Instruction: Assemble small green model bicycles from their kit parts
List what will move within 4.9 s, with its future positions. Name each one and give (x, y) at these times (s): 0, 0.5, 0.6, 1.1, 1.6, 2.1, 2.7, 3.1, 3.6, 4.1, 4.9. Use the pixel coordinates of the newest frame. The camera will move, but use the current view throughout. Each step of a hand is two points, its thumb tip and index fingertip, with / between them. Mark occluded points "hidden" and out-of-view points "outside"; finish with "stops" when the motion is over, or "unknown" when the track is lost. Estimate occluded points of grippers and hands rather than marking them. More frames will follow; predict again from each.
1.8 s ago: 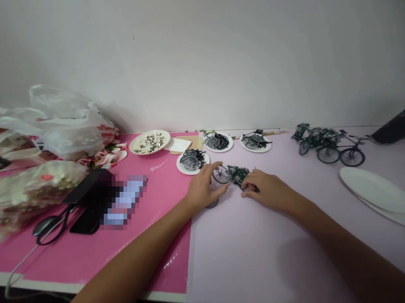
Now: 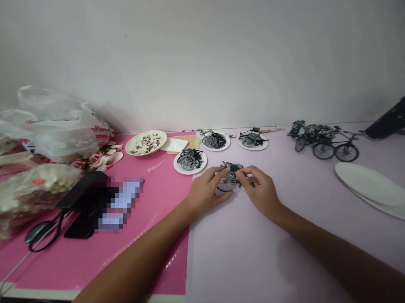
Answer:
right hand: (238, 173)/(237, 178) (236, 175)/(235, 177) (236, 175)/(235, 177) (233, 179)/(232, 175) (233, 179)/(231, 175) (232, 180)/(230, 177) (231, 181)/(227, 179) stops

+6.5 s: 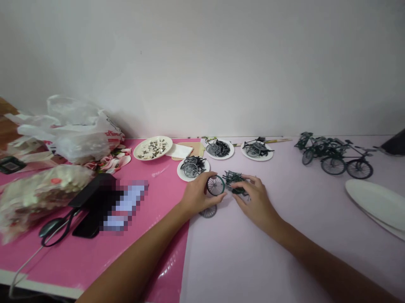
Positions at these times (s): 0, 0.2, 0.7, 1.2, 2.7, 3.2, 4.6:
small spoked bicycle wheel: (208, 210) (208, 210) (208, 210) (208, 210) (208, 210) (208, 210) (222, 193)
green model bicycle frame: (237, 180) (238, 181) (245, 184) (249, 174) stops
curved green mudguard: hidden hidden hidden (257, 199) (257, 199) hidden (233, 190)
left hand: (224, 195)/(216, 175) (223, 195)/(217, 175) (224, 195)/(218, 176) (225, 196)/(218, 176) (224, 194)/(220, 175) (223, 198)/(214, 193) (227, 197)/(225, 196)
right hand: (236, 193)/(232, 188) (235, 193)/(233, 188) (241, 185)/(240, 185) (252, 175)/(255, 174) (248, 185)/(247, 193) (244, 182)/(236, 181) (235, 191)/(230, 191)

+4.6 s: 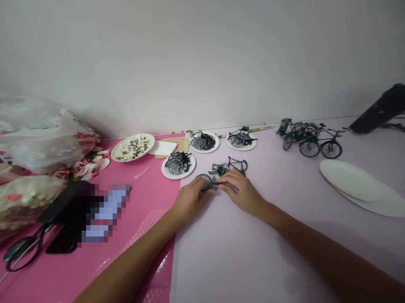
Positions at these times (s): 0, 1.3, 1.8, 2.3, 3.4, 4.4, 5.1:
curved green mudguard: (218, 183) (218, 185) (218, 185) (220, 188) (239, 190) (235, 184) (231, 184)
left hand: (213, 190)/(211, 190) (210, 183)/(205, 197) (209, 182)/(207, 197) (213, 186)/(216, 194) (210, 188)/(212, 179) (212, 187)/(212, 177) (214, 188)/(210, 183)
right hand: (220, 184)/(216, 185) (218, 187)/(215, 187) (219, 185)/(219, 187) (223, 186)/(223, 190) (234, 181)/(244, 185) (233, 187)/(233, 184) (228, 190)/(229, 187)

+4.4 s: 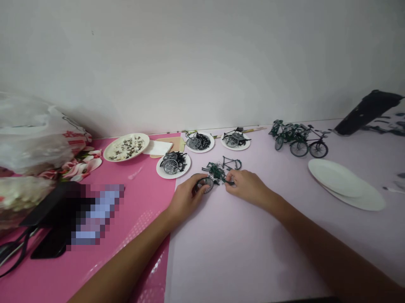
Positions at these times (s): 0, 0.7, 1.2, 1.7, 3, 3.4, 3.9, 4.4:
curved green mudguard: hidden hidden (223, 202) (223, 202) (213, 229) (206, 205) (224, 201) (224, 201)
curved green mudguard: (230, 183) (226, 183) hidden hidden hidden hidden hidden (212, 180)
left hand: (207, 186)/(207, 176) (209, 187)/(205, 182) (208, 188)/(207, 181) (206, 186)/(203, 184) (204, 182)/(205, 178) (204, 183)/(206, 180) (206, 185)/(207, 183) (207, 185)/(208, 185)
right hand: (227, 186)/(228, 183) (223, 189)/(224, 186) (222, 185)/(223, 186) (221, 182)/(220, 183) (218, 239)/(211, 223) (213, 203)/(213, 209) (216, 180)/(218, 183) (217, 179)/(218, 182)

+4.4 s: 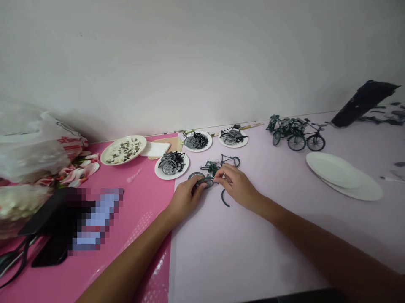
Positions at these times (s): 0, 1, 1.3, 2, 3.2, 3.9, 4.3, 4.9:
curved green mudguard: (211, 179) (212, 180) (212, 181) (209, 188) (212, 177) hidden hidden hidden
left hand: (206, 184)/(207, 184) (205, 186)/(208, 180) (205, 186)/(209, 183) (199, 189)/(209, 187) (212, 192)/(209, 177) (202, 178)/(199, 171) (205, 182)/(204, 173) (209, 188)/(207, 184)
right hand: (216, 177)/(217, 180) (215, 181)/(212, 183) (215, 182)/(212, 183) (214, 188)/(210, 191) (215, 181)/(214, 182) (223, 188)/(222, 195) (219, 176)/(215, 178) (220, 174)/(216, 175)

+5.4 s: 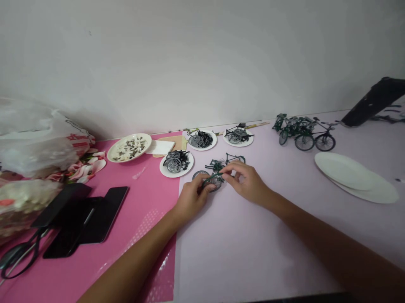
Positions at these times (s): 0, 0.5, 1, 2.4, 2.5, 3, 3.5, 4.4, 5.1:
left hand: (213, 185)/(212, 181) (212, 184)/(212, 176) (211, 184)/(212, 177) (217, 197)/(219, 176) (219, 198)/(219, 176) (222, 192)/(213, 171) (215, 187)/(207, 164) (213, 188)/(210, 170) (213, 188)/(210, 172)
right hand: (223, 175)/(220, 175) (221, 181)/(218, 179) (219, 183)/(218, 181) (219, 192)/(231, 197) (219, 190)/(232, 196) (220, 183)/(230, 193) (221, 182)/(228, 191) (222, 181)/(220, 173) (225, 175)/(226, 169)

